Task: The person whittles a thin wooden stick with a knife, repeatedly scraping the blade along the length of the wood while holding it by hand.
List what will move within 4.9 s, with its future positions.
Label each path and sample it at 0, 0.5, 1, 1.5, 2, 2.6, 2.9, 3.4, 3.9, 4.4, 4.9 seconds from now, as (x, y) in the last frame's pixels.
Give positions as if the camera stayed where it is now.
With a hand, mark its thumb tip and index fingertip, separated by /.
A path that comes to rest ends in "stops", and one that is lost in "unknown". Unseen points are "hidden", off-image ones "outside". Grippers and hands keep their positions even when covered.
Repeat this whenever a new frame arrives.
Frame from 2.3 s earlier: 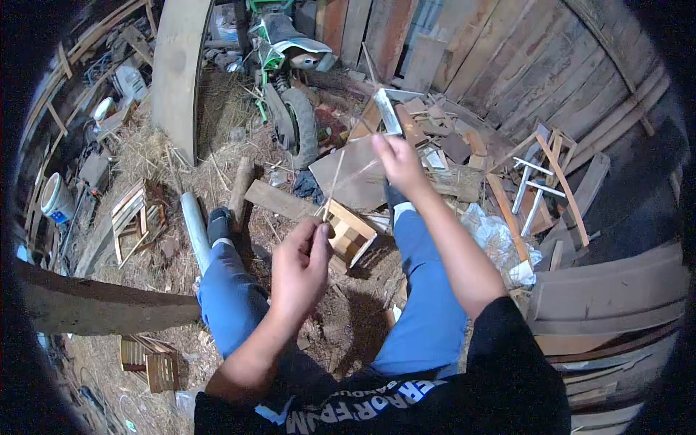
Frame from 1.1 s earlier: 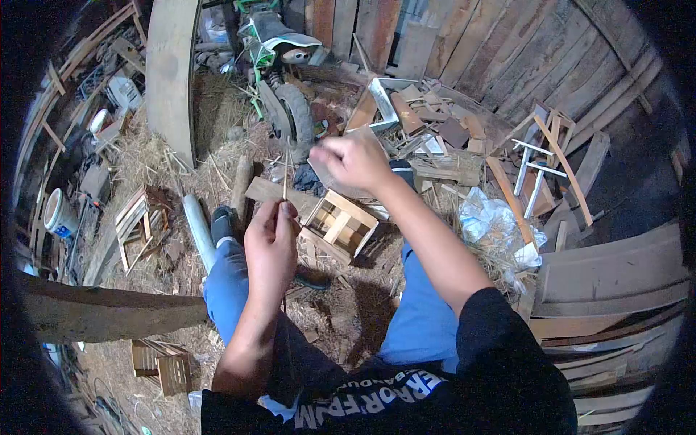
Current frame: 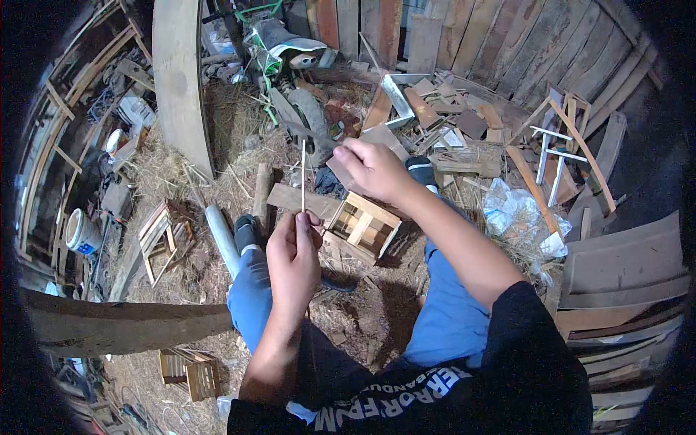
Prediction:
thin wooden stick: (303, 198) (324, 204) (328, 207) (319, 206) (316, 205) (314, 209) (311, 205) (312, 208) (317, 206) (304, 203) (284, 212)
knife with dark handle: (315, 137) (346, 126) (348, 131) (314, 191) (353, 120) (303, 203) (333, 161) (325, 183) (323, 171) (307, 165) (293, 179)
left hand: (303, 213)/(317, 225) (323, 220)/(334, 234) (324, 224)/(337, 238) (319, 220)/(330, 233) (315, 223)/(329, 237) (316, 219)/(327, 233) (312, 223)/(324, 235) (316, 225)/(325, 231) (320, 223)/(327, 228) (306, 220)/(315, 230) (287, 227)/(297, 234)
right hand: (337, 155)/(346, 160) (354, 139)/(372, 147) (359, 141)/(374, 147) (338, 190)/(358, 187) (363, 137)/(378, 150) (328, 203)/(348, 195) (349, 170)/(355, 173) (347, 189)/(364, 189) (346, 185)/(359, 191) (325, 174)/(346, 177) (314, 187)/(326, 186)

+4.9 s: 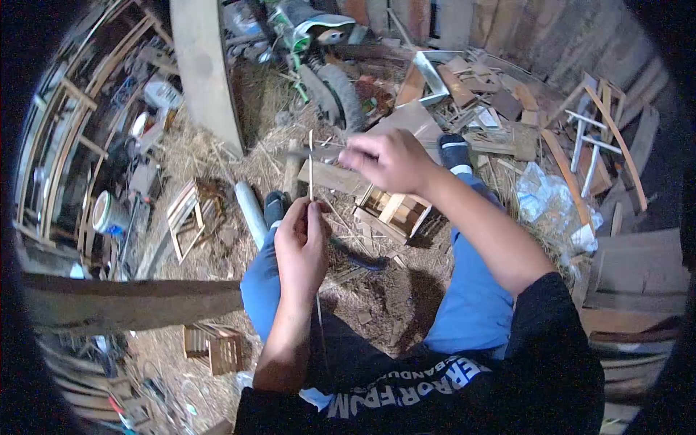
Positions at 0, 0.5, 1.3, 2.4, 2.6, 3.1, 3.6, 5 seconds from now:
thin wooden stick: (311, 187) (292, 184) (283, 194) (316, 197) (325, 197) (323, 198) (305, 194) (306, 200)
knife with dark handle: (321, 153) (311, 158) (294, 166) (326, 162) (357, 104) (328, 139) (300, 178) (304, 187)
left hand: (314, 203)/(325, 210) (300, 201)/(311, 212) (290, 210)/(298, 216) (317, 214)/(331, 226) (327, 213)/(343, 226) (325, 219)/(341, 229) (304, 205)/(317, 216) (303, 210)/(318, 220)
right hand: (343, 161)/(356, 160) (324, 161)/(340, 162) (306, 158)/(330, 155) (338, 158)/(358, 155) (365, 119)/(378, 127) (375, 107)/(383, 119) (329, 188)/(333, 179) (330, 188)/(351, 184)

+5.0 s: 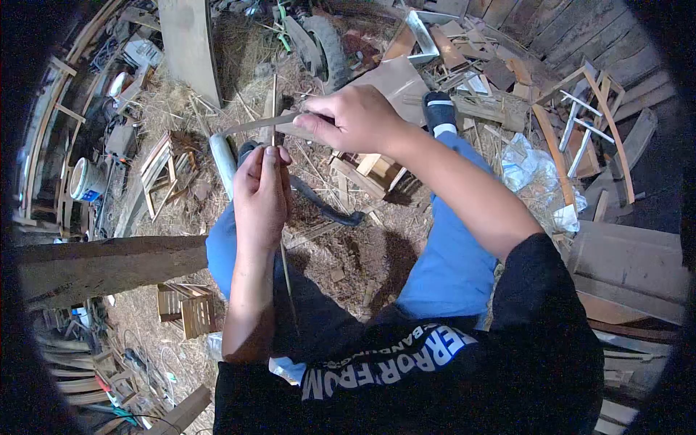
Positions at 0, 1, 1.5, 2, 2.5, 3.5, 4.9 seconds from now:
thin wooden stick: (273, 135) (282, 131) (287, 131) (285, 134) (274, 135) (276, 130) (277, 136)
knife with dark handle: (272, 122) (274, 144) (279, 143) (277, 149) (258, 154) (263, 143) (311, 73)
left hand: (269, 146)/(285, 158) (279, 152)/(293, 164) (283, 159)/(293, 173) (281, 159)/(292, 170) (271, 153)/(284, 157) (273, 155)/(285, 164) (275, 153)/(292, 168)
right hand: (300, 123)/(324, 121) (305, 139)/(329, 134) (306, 136)/(334, 130) (306, 148)/(334, 143) (288, 151)/(318, 138) (294, 140)/(322, 132) (323, 82)/(337, 91)

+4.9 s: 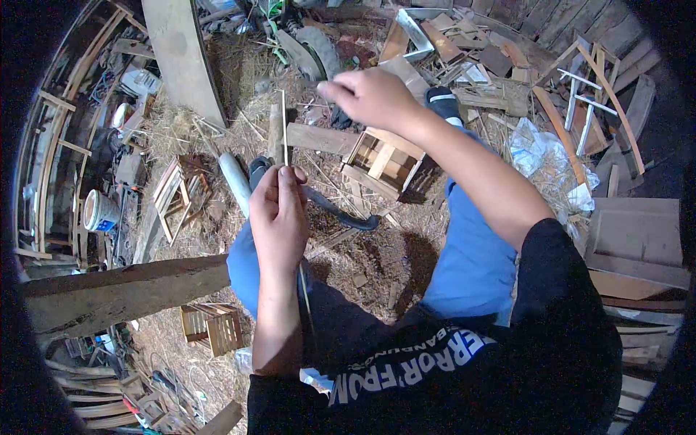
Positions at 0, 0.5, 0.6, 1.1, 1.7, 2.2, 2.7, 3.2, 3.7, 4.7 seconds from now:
knife with dark handle: (310, 85) (273, 139) (275, 123) (281, 115) (317, 72) (276, 125) (286, 106) (292, 108) (315, 81) (283, 109)
right hand: (324, 92)/(339, 98) (301, 133)/(327, 128) (305, 128)/(329, 122) (305, 121)/(342, 118) (327, 82)/(341, 96) (307, 133)/(331, 126) (314, 109)/(338, 108) (317, 114)/(342, 111) (328, 98)/(343, 105) (307, 115)/(333, 113)

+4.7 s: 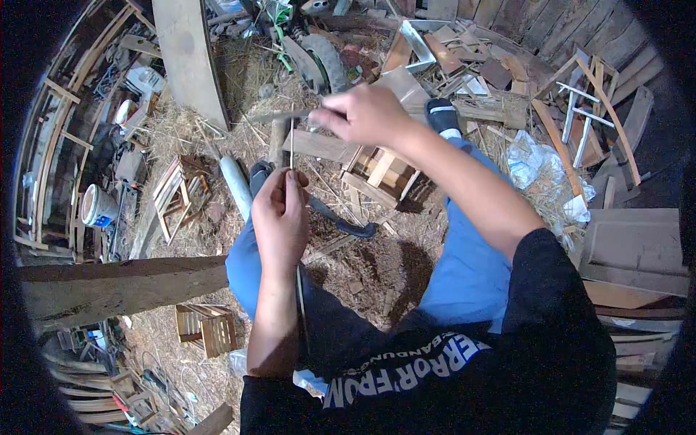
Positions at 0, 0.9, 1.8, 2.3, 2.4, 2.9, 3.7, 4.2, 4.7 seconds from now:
thin wooden stick: (291, 154) (294, 154) (309, 153) (310, 151) (307, 155) (309, 156) (309, 157) (305, 157) (300, 158)
knife with dark handle: (290, 114) (294, 123) (300, 142) (303, 154) (310, 133) (313, 124) (314, 114) (302, 148) (300, 142)
left hand: (293, 174)/(305, 185) (297, 172)/(308, 177) (306, 169)/(323, 176) (308, 170)/(320, 176) (306, 170)/(318, 175) (309, 175)/(318, 182) (309, 180)/(313, 185) (306, 178)/(308, 185) (305, 177)/(306, 179)
right hand: (313, 121)/(337, 120) (319, 139)/(342, 133) (346, 107)/(350, 107) (328, 153)/(355, 147) (332, 131)/(360, 131) (334, 134)/(356, 133) (340, 121)/(367, 124) (328, 150)/(354, 148) (326, 144)/(353, 141)

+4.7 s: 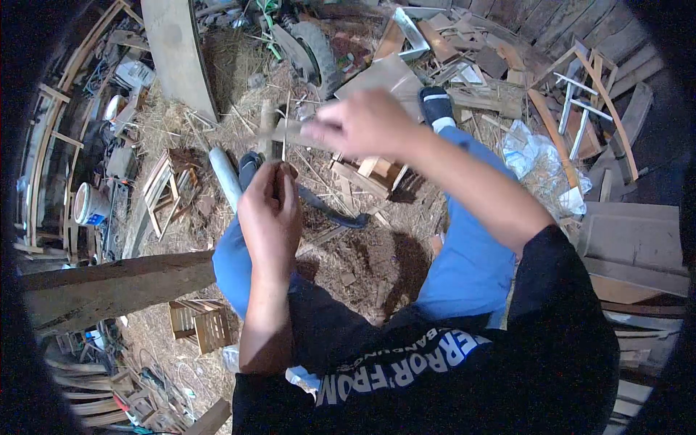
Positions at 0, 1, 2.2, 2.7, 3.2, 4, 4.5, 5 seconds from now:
thin wooden stick: (283, 150) (292, 152) (313, 152) (312, 150) (301, 145) (297, 140) (296, 141) (286, 148)
knife with dark handle: (283, 133) (310, 89) (340, 28) (341, 25) (314, 90) (294, 153) (298, 150) (291, 145)
left hand: (288, 170)/(289, 172) (289, 168)/(301, 174) (317, 174)/(316, 178) (316, 169)/(321, 175) (300, 163)/(318, 169) (297, 166)/(308, 179) (294, 172)/(299, 182) (287, 172)/(294, 178)
right hand: (310, 134)/(339, 130) (319, 87)/(335, 106) (330, 76)/(329, 86) (327, 78)/(330, 87) (335, 100)/(343, 98) (318, 151)/(341, 140) (322, 151)/(348, 146) (314, 141)/(338, 133)

